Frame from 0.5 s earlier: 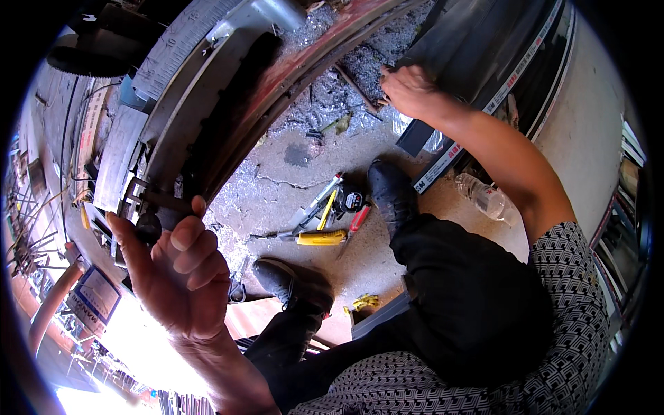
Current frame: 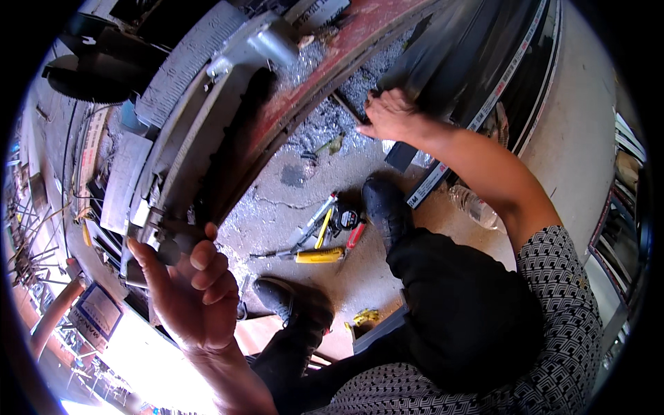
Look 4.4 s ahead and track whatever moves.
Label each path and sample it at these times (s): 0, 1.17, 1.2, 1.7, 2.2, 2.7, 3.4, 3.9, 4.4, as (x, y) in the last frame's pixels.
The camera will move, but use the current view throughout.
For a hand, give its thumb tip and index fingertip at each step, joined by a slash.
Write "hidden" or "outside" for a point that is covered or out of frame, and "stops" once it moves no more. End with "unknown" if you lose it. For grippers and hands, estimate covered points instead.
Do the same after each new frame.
bundle of black strips in clear plastic wrap: (446, 62) (473, 42) (472, 41) (480, 28) (473, 7) (463, 1) stops
left hand: (132, 245)/(211, 222) (203, 250)/(256, 236) (204, 250)/(256, 236) (220, 245)/(268, 239) (245, 246)/(286, 237) (268, 234)/(299, 237) (286, 231)/(305, 230) (287, 223)/(302, 229) (285, 218)/(300, 225)
right hand: (360, 129)/(376, 112) (392, 121)/(380, 107) (391, 121)/(380, 108) (394, 125)/(389, 113) (398, 128)/(399, 123) (397, 129)/(395, 123) (375, 151)/(379, 144) (354, 145)/(356, 166) (347, 135)/(347, 158)

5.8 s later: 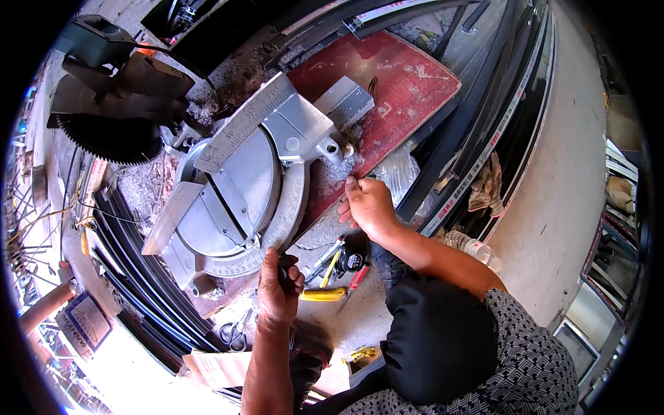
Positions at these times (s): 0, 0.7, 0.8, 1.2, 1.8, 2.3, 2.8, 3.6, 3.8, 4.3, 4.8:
bundle of black strips in clear plastic wrap: (479, 88) (479, 88) (478, 105) (478, 99) (474, 102) (481, 111) (483, 106) (491, 96) (492, 86) (485, 66) (485, 66)
long thin black strip: (448, 36) (448, 36) (448, 36) (448, 36) (448, 36) (448, 36) (448, 38) (462, 69) (466, 62) (445, 42) (438, 32)
left hand: (265, 249)/(291, 261) (225, 244)/(267, 259) (226, 243)/(267, 257) (226, 243)/(262, 258) (225, 242)/(265, 257) (228, 243)/(267, 258) (234, 243)/(268, 257) (244, 244)/(276, 257) (257, 244)/(283, 256) (279, 236)/(294, 252) (281, 237)/(295, 253)
right hand: (347, 177)/(346, 201) (369, 175)/(371, 153) (376, 156)/(379, 133) (376, 150)/(378, 122) (391, 165)/(398, 147) (412, 176)/(421, 163) (404, 159)/(377, 139) (434, 172)/(431, 157) (438, 170)/(439, 154) (433, 156)/(418, 130) (414, 127)/(405, 112)

